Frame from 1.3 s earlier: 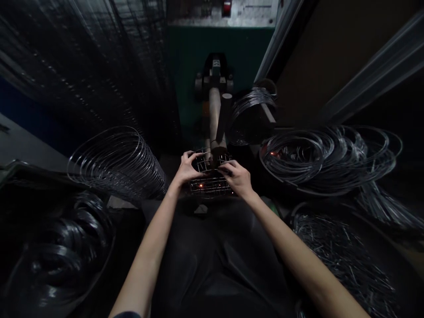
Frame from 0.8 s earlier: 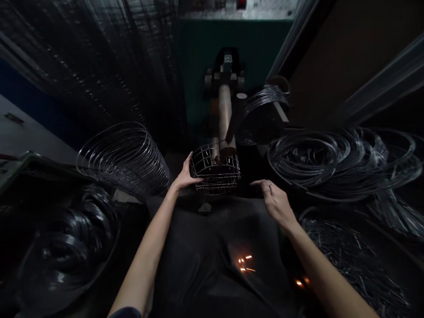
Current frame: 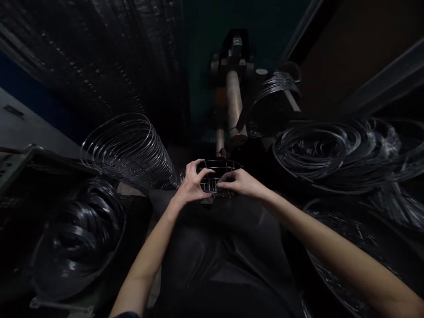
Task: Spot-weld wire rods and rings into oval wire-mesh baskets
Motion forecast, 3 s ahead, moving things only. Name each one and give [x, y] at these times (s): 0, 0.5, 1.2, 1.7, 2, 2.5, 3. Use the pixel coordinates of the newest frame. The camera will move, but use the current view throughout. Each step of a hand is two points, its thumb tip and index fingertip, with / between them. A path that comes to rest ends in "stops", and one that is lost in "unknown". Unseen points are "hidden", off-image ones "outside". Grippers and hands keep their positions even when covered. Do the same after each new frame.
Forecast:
oval wire-mesh basket: [213, 179] [220, 180] [221, 174] [220, 171] [221, 167] [218, 161] [215, 156]
left hand: [212, 193]/[213, 172] [221, 195]/[221, 174] [223, 183]/[221, 163] [223, 176]/[220, 154] [223, 170]/[219, 147] [219, 158]/[213, 132] [203, 136]/[205, 132]
right hand: [216, 186]/[217, 187] [232, 195]/[223, 185] [233, 183]/[224, 174] [234, 175]/[224, 169] [235, 166]/[231, 164] [239, 142]/[234, 140] [234, 134]/[229, 137]

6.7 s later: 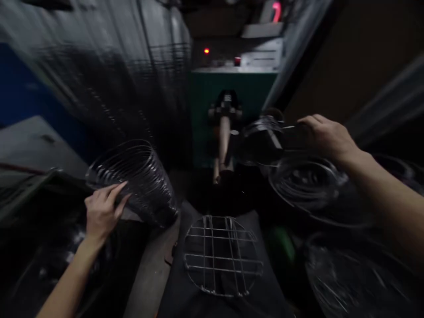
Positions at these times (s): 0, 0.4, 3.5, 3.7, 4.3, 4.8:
oval wire ring with cross rods: [275, 141] [262, 243] hidden hidden hidden [223, 257]
thin wire ring: hidden hidden [41, 293] [49, 291] outside [221, 261]
left hand: [131, 194]/[129, 182] [188, 228]/[204, 216] [24, 288]/[21, 292] [24, 293]/[28, 295] outside [228, 314]/[230, 299]
right hand: [305, 132]/[301, 127] [302, 215]/[296, 209] unknown

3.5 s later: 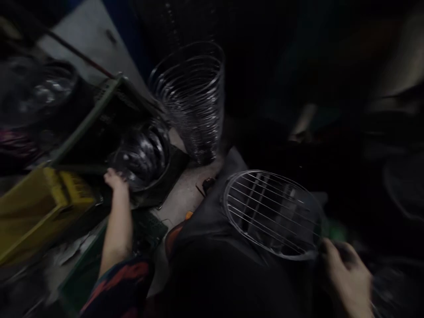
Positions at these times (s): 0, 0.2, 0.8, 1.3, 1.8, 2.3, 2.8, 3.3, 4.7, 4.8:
oval wire-mesh basket: hidden hidden hidden [278, 215] [272, 209] [271, 208] [269, 207] [267, 207] [243, 191] [244, 191]
oval wire ring with cross rods: hidden hidden hidden [276, 213] [271, 209] [270, 208] [269, 207] [267, 207] [254, 195] [256, 196]
thin wire ring: [126, 168] [130, 169] [98, 175] [273, 216] [271, 209] [270, 208] [269, 207] [267, 207] hidden hidden
left hand: [117, 161]/[116, 163] [118, 164]/[120, 166] [78, 160]/[89, 158] [267, 255]/[270, 246] [228, 173]/[230, 169] [229, 181]/[231, 173] [232, 180]/[234, 173] [229, 186]/[228, 174] [239, 174]/[238, 158] [243, 171]/[244, 155]

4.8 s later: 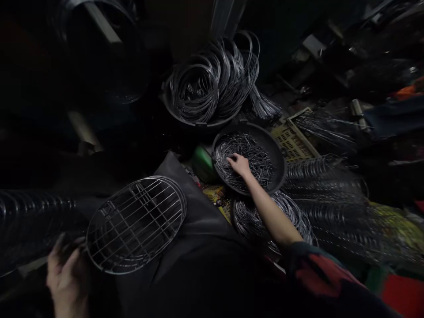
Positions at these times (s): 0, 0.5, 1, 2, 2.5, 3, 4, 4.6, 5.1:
oval wire-mesh basket: [136, 224] [134, 225] [134, 213] [133, 188] [119, 180] [120, 183] [107, 168] [105, 162] [100, 159]
left hand: [85, 241]/[66, 230] [117, 210]/[112, 181] unknown
right hand: [226, 160]/[226, 159] [234, 143]/[232, 143] [230, 149]/[228, 152] [137, 207]/[126, 204] [120, 198]/[106, 197] [116, 202]/[107, 199] [105, 178]/[94, 177] [91, 158]/[98, 156] [125, 161]/[136, 173]

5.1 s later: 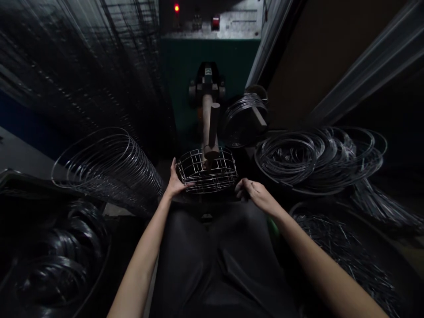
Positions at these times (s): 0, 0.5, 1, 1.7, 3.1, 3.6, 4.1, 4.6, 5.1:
oval wire-mesh basket: [207, 171] [199, 185] [207, 190] [211, 187] [211, 171] [211, 171] [211, 171] [210, 199] [211, 196]
right hand: [242, 182]/[235, 193] [202, 202]/[202, 200] [214, 203]/[206, 191] [216, 194]/[207, 185] [279, 202]/[274, 199] [333, 222]/[332, 221] [323, 212]/[320, 214] [249, 218]/[249, 215] [217, 211]/[211, 200]

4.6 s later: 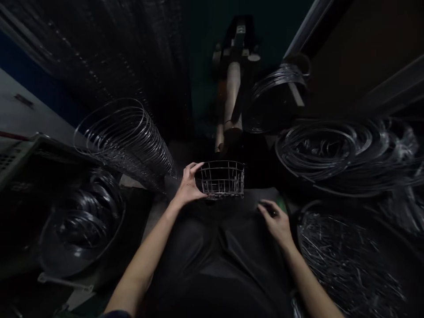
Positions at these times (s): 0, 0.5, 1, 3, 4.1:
oval wire-mesh basket: [220, 180] [221, 178] [222, 173] hidden [215, 171]
left hand: [212, 195]/[201, 163] [219, 191]/[217, 167] [217, 186]/[216, 162] unknown
right hand: [259, 204]/[258, 200] [226, 193]/[221, 181] [230, 184]/[222, 177] [264, 171]/[252, 181] [226, 182]/[219, 174]

